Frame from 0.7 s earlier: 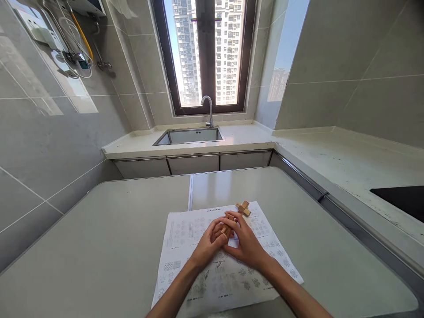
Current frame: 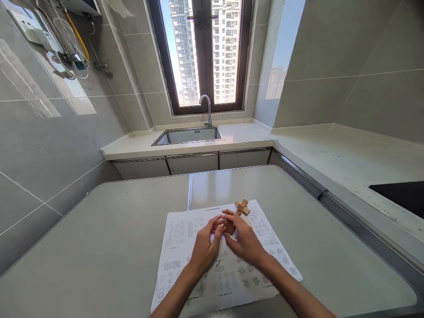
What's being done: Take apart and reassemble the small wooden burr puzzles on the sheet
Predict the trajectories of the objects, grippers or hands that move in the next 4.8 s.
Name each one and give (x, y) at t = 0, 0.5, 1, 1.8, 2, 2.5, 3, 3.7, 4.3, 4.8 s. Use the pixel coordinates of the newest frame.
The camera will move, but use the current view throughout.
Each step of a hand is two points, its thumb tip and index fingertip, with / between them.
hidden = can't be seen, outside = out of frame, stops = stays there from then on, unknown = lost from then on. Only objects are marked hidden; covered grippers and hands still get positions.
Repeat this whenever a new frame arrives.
reddish-brown wooden slat puzzle: (227, 226) (226, 223) (227, 224) (226, 230) (225, 231) (225, 237) (205, 220) (184, 214) (179, 219) (179, 219)
pale wooden block burr puzzle: (242, 208) (242, 208) (242, 208) (242, 208) (242, 208) (242, 208) (242, 208) (242, 208) (242, 208) (221, 222)
left hand: (220, 225)/(224, 216) (223, 229)/(226, 229) (222, 229)/(225, 231) (223, 232)/(219, 234) (223, 233)/(219, 233) (224, 241)/(226, 229) (204, 220)/(199, 215) (183, 212)/(178, 209) (213, 228)/(218, 226) (225, 232)/(224, 216)
right hand: (228, 233)/(221, 218) (233, 225)/(228, 208) (241, 216)/(235, 202) (234, 220)/(229, 221) (232, 220)/(229, 225) (229, 224)/(223, 224) (231, 225)/(228, 220) (233, 222)/(229, 223) (245, 209)/(245, 213) (227, 225)/(225, 227)

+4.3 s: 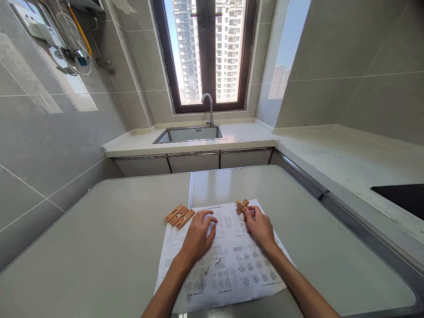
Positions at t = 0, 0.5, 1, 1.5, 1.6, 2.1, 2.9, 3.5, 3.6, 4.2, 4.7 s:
pale wooden block burr puzzle: (242, 207) (222, 220) (225, 232) (227, 234) (228, 237) (226, 231) (224, 226) (222, 229) stops
left hand: (213, 226)/(219, 225) (225, 230)/(224, 215) (228, 246)/(231, 224) (230, 251)/(232, 227) (230, 256)/(234, 229) (233, 246)/(225, 224) (230, 239)/(223, 220) (230, 235)/(229, 220) (227, 232)/(227, 219) (228, 233)/(228, 223) (229, 234)/(228, 217)
right hand: (246, 208)/(246, 212) (228, 223)/(226, 225) (226, 242)/(224, 248) (227, 245)/(226, 255) (229, 249)/(227, 262) (224, 235)/(223, 236) (227, 231)/(223, 231) (227, 234)/(228, 230) (225, 233)/(225, 227) stops

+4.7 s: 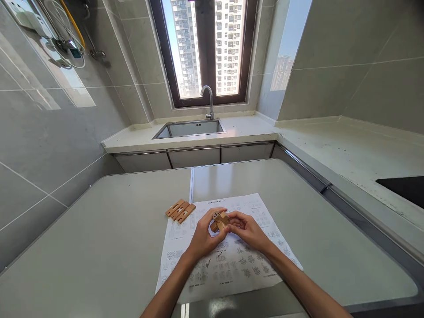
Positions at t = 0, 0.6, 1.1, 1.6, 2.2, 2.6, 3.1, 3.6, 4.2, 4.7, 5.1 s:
left hand: (229, 228)/(228, 211) (229, 228)/(227, 225) (228, 235)/(227, 230) (232, 228)/(223, 219) (231, 225)/(225, 218) (218, 213)/(222, 219) (225, 217)/(224, 220) (224, 217)/(224, 222) (225, 220)/(224, 224) (225, 226)/(230, 215) (222, 224)/(227, 216)
right hand: (227, 226)/(224, 220) (226, 228)/(222, 221) (228, 228)/(224, 226) (229, 220)/(224, 218) (229, 217)/(226, 217) (230, 216)/(227, 215) (227, 221)/(224, 216) (227, 223)/(226, 218) (223, 233)/(222, 218) (225, 231)/(221, 224) (228, 231)/(223, 225)

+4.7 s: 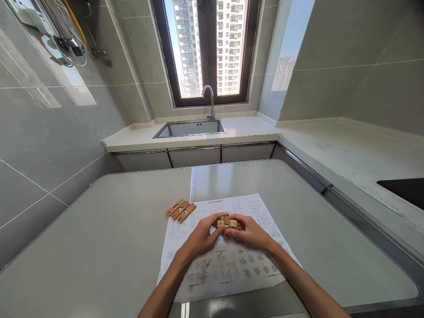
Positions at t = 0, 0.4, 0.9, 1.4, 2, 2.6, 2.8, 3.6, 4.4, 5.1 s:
pale wooden block burr puzzle: (227, 223) (225, 222) (220, 217) (224, 221) (227, 225) (228, 227) (229, 228) (228, 224) (232, 222) (222, 228)
left hand: (226, 226)/(231, 215) (222, 224)/(228, 215) (218, 217)/(220, 208) (226, 224)/(227, 214) (232, 242)/(231, 218) (234, 240)/(232, 218) (232, 237)/(232, 218) (231, 238)/(227, 219) (231, 236)/(226, 212) (229, 238)/(225, 220)
right hand: (226, 231)/(221, 224) (229, 230)/(224, 224) (229, 232)/(227, 214) (229, 224)/(229, 225) (230, 226)/(227, 231) (232, 222)/(242, 242) (232, 222)/(244, 241) (236, 209)/(233, 213) (240, 214)/(245, 216) (230, 219)/(225, 223)

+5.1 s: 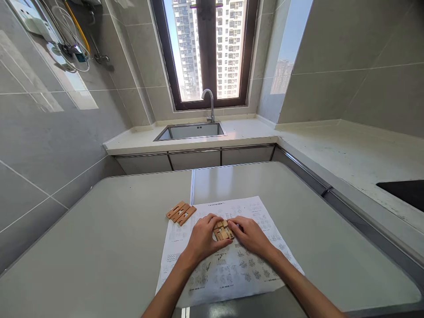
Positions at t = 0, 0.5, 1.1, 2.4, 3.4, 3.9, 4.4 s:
pale wooden block burr puzzle: (223, 231) (207, 223) (206, 223) (199, 225) stops
left hand: (230, 241)/(226, 222) (211, 230)/(211, 215) (208, 230)/(213, 225) (233, 250)/(234, 254) stops

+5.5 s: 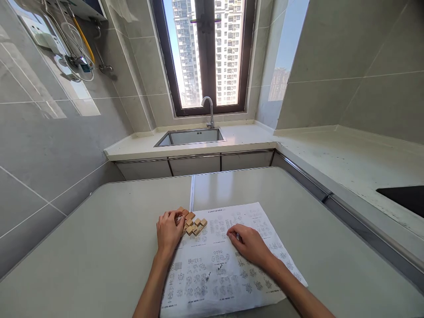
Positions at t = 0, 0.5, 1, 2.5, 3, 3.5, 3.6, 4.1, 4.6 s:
reddish-brown wooden slat puzzle: (184, 216) (181, 216) (180, 218) (181, 217) (180, 220) (180, 220) (180, 220) (179, 219) (203, 217)
left hand: (182, 216)/(182, 214) (180, 218)/(177, 212) (178, 221)/(174, 215) (176, 225)/(177, 217) (175, 220)/(176, 212) (174, 228)/(175, 224) (175, 228)/(174, 225) (175, 226)/(171, 226) (209, 222)/(208, 228)
right hand: (231, 234)/(229, 239) (231, 233)/(229, 239) (231, 233)/(228, 238) (232, 233)/(229, 238) (232, 234)/(229, 238) (232, 234)/(229, 238) (232, 234)/(229, 238) (231, 233)/(229, 238) (228, 230)/(222, 230)

